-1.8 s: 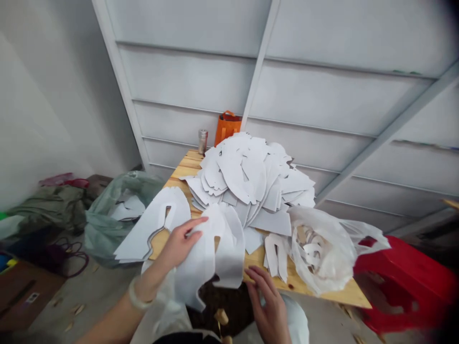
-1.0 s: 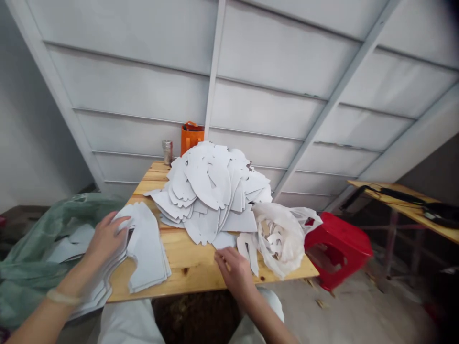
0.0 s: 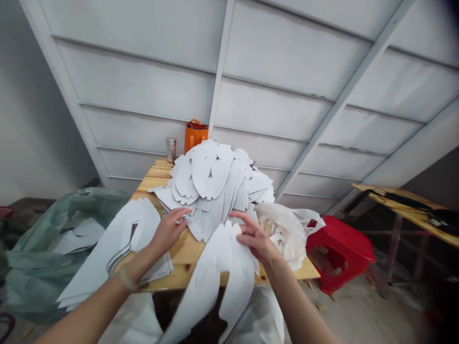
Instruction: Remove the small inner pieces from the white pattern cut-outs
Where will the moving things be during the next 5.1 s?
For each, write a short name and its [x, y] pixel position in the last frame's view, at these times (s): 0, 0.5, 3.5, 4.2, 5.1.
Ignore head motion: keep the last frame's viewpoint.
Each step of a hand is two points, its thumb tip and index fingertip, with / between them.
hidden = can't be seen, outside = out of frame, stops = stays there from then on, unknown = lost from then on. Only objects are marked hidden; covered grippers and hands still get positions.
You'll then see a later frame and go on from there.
bunch of white pattern cut-outs: [219, 268] [243, 285] [325, 311] [193, 260] [210, 249]
bunch of white pattern cut-outs: [211, 170] [219, 153] [168, 210] hidden hidden
white pattern cut-out: hidden hidden hidden [190, 257] [201, 245]
left hand: [187, 218]/[192, 210] [201, 161]/[206, 158] [172, 182]/[180, 193] [184, 245]/[193, 235] [195, 260]/[201, 254]
right hand: [237, 236]/[230, 219] [255, 261]/[249, 262] [370, 264]/[379, 276] [226, 257]/[234, 220] [249, 251]/[253, 243]

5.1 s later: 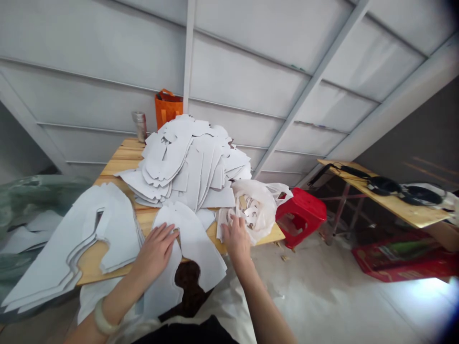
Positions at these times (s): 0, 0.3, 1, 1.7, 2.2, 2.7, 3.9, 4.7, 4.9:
small U-shaped white piece: [225, 220] [228, 219] [171, 255] [174, 261] [172, 262] [170, 262] [168, 250] [158, 252] [167, 254]
brown backing paper: hidden hidden hidden hidden hidden hidden [185, 260] [175, 240] [181, 254]
left hand: [172, 240]/[179, 233] [173, 242]/[180, 236] [174, 243]/[175, 252] [176, 260]/[181, 256] [173, 264]/[180, 261] [172, 265]/[179, 261] [156, 244]/[157, 246] [155, 245]/[150, 251] [162, 250]/[160, 256]
right hand: [226, 225]/[230, 218] [233, 221]/[232, 225] [184, 267]/[184, 256] [178, 256]/[175, 267] [176, 256]/[177, 269] [175, 257]/[176, 269] [197, 254]/[196, 262] [197, 252]/[194, 246] [191, 236]/[180, 241]

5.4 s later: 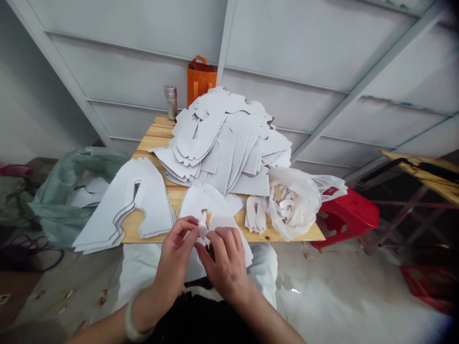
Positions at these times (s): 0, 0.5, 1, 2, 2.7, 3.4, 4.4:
small U-shaped white piece: [204, 232] [214, 231] [212, 233] [206, 209] [205, 208] [205, 209] [208, 213]
left hand: [199, 226]/[196, 233] [203, 239]/[201, 216] [203, 230]/[198, 231] [201, 208]/[201, 207] [199, 209]/[201, 208] [198, 210]/[200, 209] [202, 209]/[209, 212]
right hand: [200, 242]/[203, 235] [227, 234]/[229, 239] [223, 228]/[226, 234] [211, 203]/[214, 210] [211, 204]/[213, 210] [211, 205]/[212, 210] [213, 209]/[212, 211]

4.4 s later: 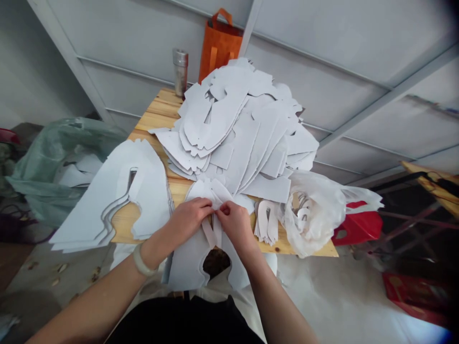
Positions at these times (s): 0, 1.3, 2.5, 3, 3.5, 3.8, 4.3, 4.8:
small U-shaped white piece: [214, 215] [214, 218] [215, 217] [215, 217] [217, 222] [218, 227] [209, 215] [209, 214]
left hand: [207, 210]/[215, 214] [205, 217]/[216, 217] [205, 216]/[215, 215] [206, 215]/[218, 212] [213, 222]/[218, 212] [206, 229]/[216, 234] [195, 219]/[206, 217] [197, 224]/[206, 221]
right hand: [220, 211]/[218, 213] [221, 229]/[217, 210] [222, 229]/[222, 201] [222, 229]/[221, 209] [227, 244]/[219, 240] [229, 248]/[220, 246] [220, 251]/[215, 242] [217, 244]/[207, 242]

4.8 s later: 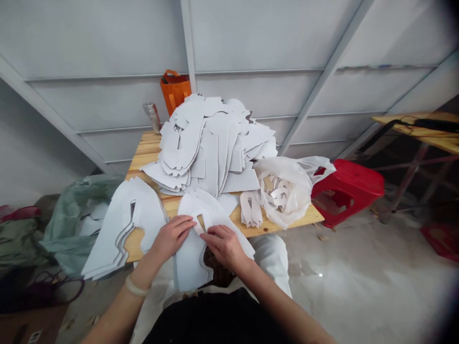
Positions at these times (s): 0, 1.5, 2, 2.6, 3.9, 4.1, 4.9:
small U-shaped white piece: [198, 217] [191, 207] [190, 209] [200, 216] stops
left hand: [190, 227]/[197, 224] [184, 211]/[182, 222] [189, 217]/[186, 221] [192, 230]/[198, 228] [196, 238]/[205, 235] stops
right hand: [207, 238]/[200, 239] [199, 225]/[189, 222] [196, 223]/[193, 229] [206, 247]/[198, 249] [212, 252]/[212, 258] [212, 252]/[213, 260] [220, 270]/[225, 275]

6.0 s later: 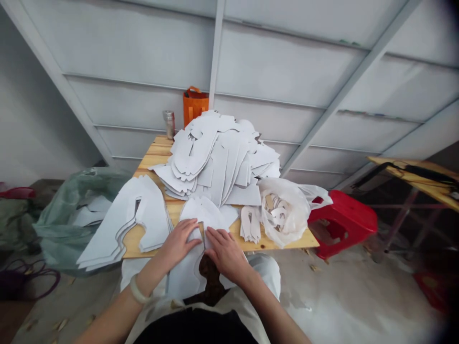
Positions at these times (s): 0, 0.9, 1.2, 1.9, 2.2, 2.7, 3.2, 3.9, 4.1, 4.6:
white pattern cut-out: [190, 255] [190, 244] [183, 237] [125, 209] [128, 207] stops
small U-shaped white piece: [201, 221] [200, 222] [196, 218] [136, 198] stops
small U-shaped white piece: [250, 221] [250, 221] [250, 221] [250, 221] [250, 221] [250, 216] [248, 214] [201, 247] [203, 245] [207, 254]
left hand: [198, 239]/[201, 227] [188, 223]/[196, 215] [178, 209]/[182, 206] [126, 188]/[124, 188] [163, 219]/[167, 219] [200, 243]/[206, 245] [209, 231]/[213, 226] [199, 237]/[199, 229] [206, 253]/[210, 245] [202, 257]/[212, 251]
right hand: [205, 251]/[203, 233] [222, 225]/[217, 222] [241, 218]/[233, 216] [230, 224]/[227, 222] [245, 224]/[244, 222] [248, 224]/[246, 224] [255, 224]/[252, 230] [213, 247]/[214, 258] [210, 247]/[209, 256] [208, 249]/[207, 265]

